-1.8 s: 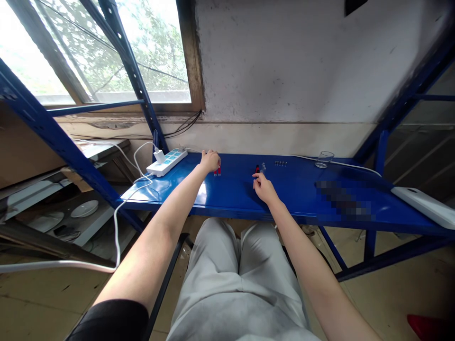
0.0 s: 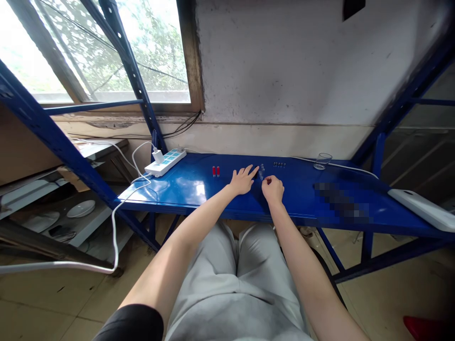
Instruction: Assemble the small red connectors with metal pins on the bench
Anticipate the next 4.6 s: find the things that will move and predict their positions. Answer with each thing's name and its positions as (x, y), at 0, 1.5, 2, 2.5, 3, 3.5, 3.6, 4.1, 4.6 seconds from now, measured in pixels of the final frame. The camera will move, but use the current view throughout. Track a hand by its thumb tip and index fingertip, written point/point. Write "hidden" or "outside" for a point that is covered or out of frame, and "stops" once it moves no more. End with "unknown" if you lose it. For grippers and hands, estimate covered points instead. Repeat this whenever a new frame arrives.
silvery metal pin: hidden (260, 173) (260, 173) (250, 176) (251, 176) (251, 176) (252, 176) (251, 180) (251, 181)
left hand: (253, 180)/(259, 167) (238, 178)/(238, 174) (237, 178)/(238, 175) (237, 178)/(238, 175) (236, 177)/(237, 175) (238, 177)/(239, 174) (240, 177)/(240, 174) (245, 180)/(244, 177) (246, 181)/(245, 179)
right hand: (266, 180)/(264, 181) (256, 181)/(257, 177) (255, 181)/(255, 178) (256, 177)/(255, 177) (258, 176)/(257, 176) (258, 175)/(257, 176) (258, 175)/(257, 176) (255, 178)/(254, 179) (255, 182)/(251, 177)

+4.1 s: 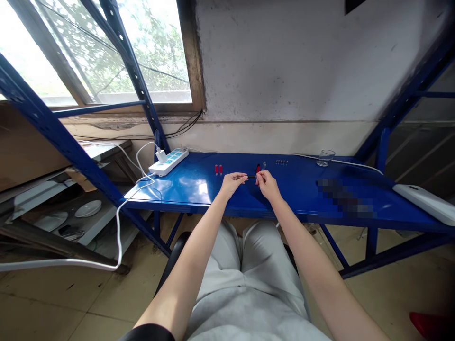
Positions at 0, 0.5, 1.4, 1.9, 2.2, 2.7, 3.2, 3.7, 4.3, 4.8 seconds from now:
small black connector: (248, 177) (247, 178) (248, 176) (247, 173) (237, 161) (226, 164) (226, 166) (226, 166) (226, 168) (229, 170)
silvery metal pin: (254, 177) (254, 178) (254, 176) (251, 175) (238, 166) (225, 172) stops
left hand: (248, 177)/(247, 175) (249, 179)/(248, 176) (247, 176)/(245, 175) (245, 170)/(244, 169) (238, 159)/(237, 158) (227, 165)/(227, 165) (226, 165)/(226, 165) (226, 166)/(226, 166) (229, 165)/(227, 166) (239, 158)/(243, 157)
right hand: (258, 175)/(256, 176) (257, 179)/(253, 175) (259, 174)/(256, 169) (263, 170)/(260, 170) (261, 172)/(257, 173) (259, 174)/(257, 176) (259, 174)/(257, 176) (259, 174)/(257, 176) (263, 170)/(260, 174) (277, 167)/(271, 169)

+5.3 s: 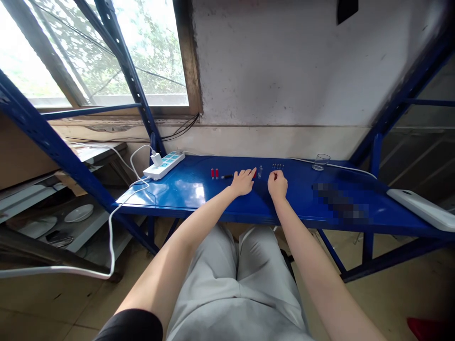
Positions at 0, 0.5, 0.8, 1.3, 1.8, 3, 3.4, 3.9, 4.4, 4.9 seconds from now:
small red connector: (255, 174) (254, 175) (254, 176) (254, 177) (256, 178) (244, 177) (245, 177) (246, 180) (246, 180) (248, 176)
left hand: (253, 181)/(256, 168) (254, 180)/(257, 171) (252, 177)/(253, 177) (249, 178)/(250, 178) (257, 180)/(254, 180) (242, 180)/(244, 178) (242, 180)/(243, 178) (245, 181)/(246, 179) (244, 181)/(246, 179) (237, 175)/(238, 173)
right hand: (273, 174)/(270, 174) (267, 181)/(265, 180) (265, 181)/(264, 181) (259, 179)/(262, 177) (260, 178)/(261, 177) (255, 178)/(252, 177) (255, 179)/(251, 176) (251, 181)/(247, 176) (249, 181)/(248, 177) (248, 180)/(248, 178)

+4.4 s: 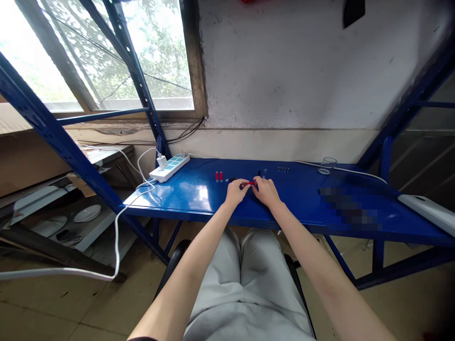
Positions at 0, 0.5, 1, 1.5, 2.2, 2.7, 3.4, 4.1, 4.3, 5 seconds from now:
small red connector: (251, 184) (253, 180) (241, 176) stops
small black connector: (259, 173) (259, 173) (259, 173) (259, 173) (259, 173) hidden hidden (251, 178) stops
left hand: (249, 185)/(250, 182) (242, 179)/(243, 177) (226, 176)/(229, 176) (226, 176)/(230, 177) (250, 184)/(253, 183) (259, 185)/(261, 169) (257, 177)/(260, 176) (253, 180)/(253, 180) stops
right hand: (254, 185)/(253, 180) (252, 183)/(253, 181) (238, 182)/(240, 181) (238, 181)/(240, 180) (266, 181)/(266, 183) (264, 179)/(266, 177) (263, 177)/(264, 178) (263, 182)/(263, 183) stops

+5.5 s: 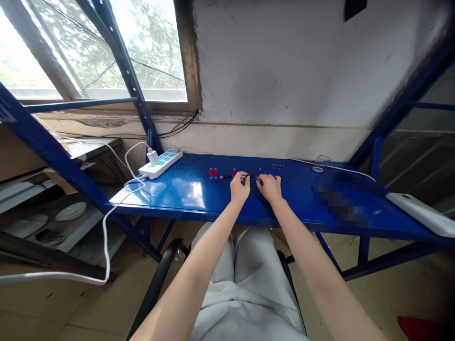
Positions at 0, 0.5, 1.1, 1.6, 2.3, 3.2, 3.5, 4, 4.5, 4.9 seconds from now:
small black connector: (250, 177) (252, 180) (250, 178) (240, 175) (240, 175) (240, 175) (241, 175) (239, 176) (245, 179) (243, 180)
left hand: (249, 177)/(249, 175) (253, 181)/(252, 180) (235, 172)/(237, 176) (215, 173)/(219, 179) (224, 179)/(226, 185) (224, 179)/(226, 185) (224, 178)/(226, 184) (225, 179)/(227, 185) (244, 179)/(244, 172) (238, 179)/(239, 177)
right hand: (260, 181)/(259, 182) (257, 181)/(256, 183) (248, 183)/(250, 185) (238, 182)/(240, 180) (259, 181)/(256, 183) (240, 182)/(244, 180) (239, 180)/(242, 180) (238, 180)/(240, 179) (246, 181)/(244, 181) (248, 180)/(244, 180)

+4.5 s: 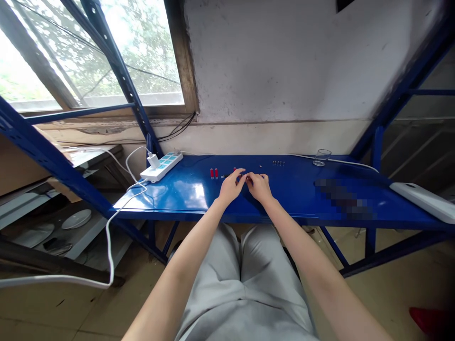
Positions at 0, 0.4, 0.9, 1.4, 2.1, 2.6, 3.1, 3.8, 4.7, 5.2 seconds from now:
small black connector: (246, 177) (244, 178) (245, 179) (243, 180) hidden hidden (243, 183) (245, 184) (261, 168) (261, 169)
left hand: (245, 177)/(245, 171) (239, 178)/(240, 175) (241, 178)/(241, 177) (237, 176)/(239, 181) (230, 172)/(233, 182) (241, 177)/(241, 183) (242, 179)/(241, 184) (243, 179)/(246, 186) (242, 180)/(245, 185) (235, 178)/(239, 182)
right hand: (248, 179)/(245, 179) (249, 178)/(245, 178) (250, 175)/(250, 184) (248, 176)/(248, 185) (254, 173)/(253, 178) (246, 182)/(247, 184) (243, 186)/(244, 188) (242, 187)/(245, 189) (260, 172)/(262, 173) (264, 174)/(263, 174)

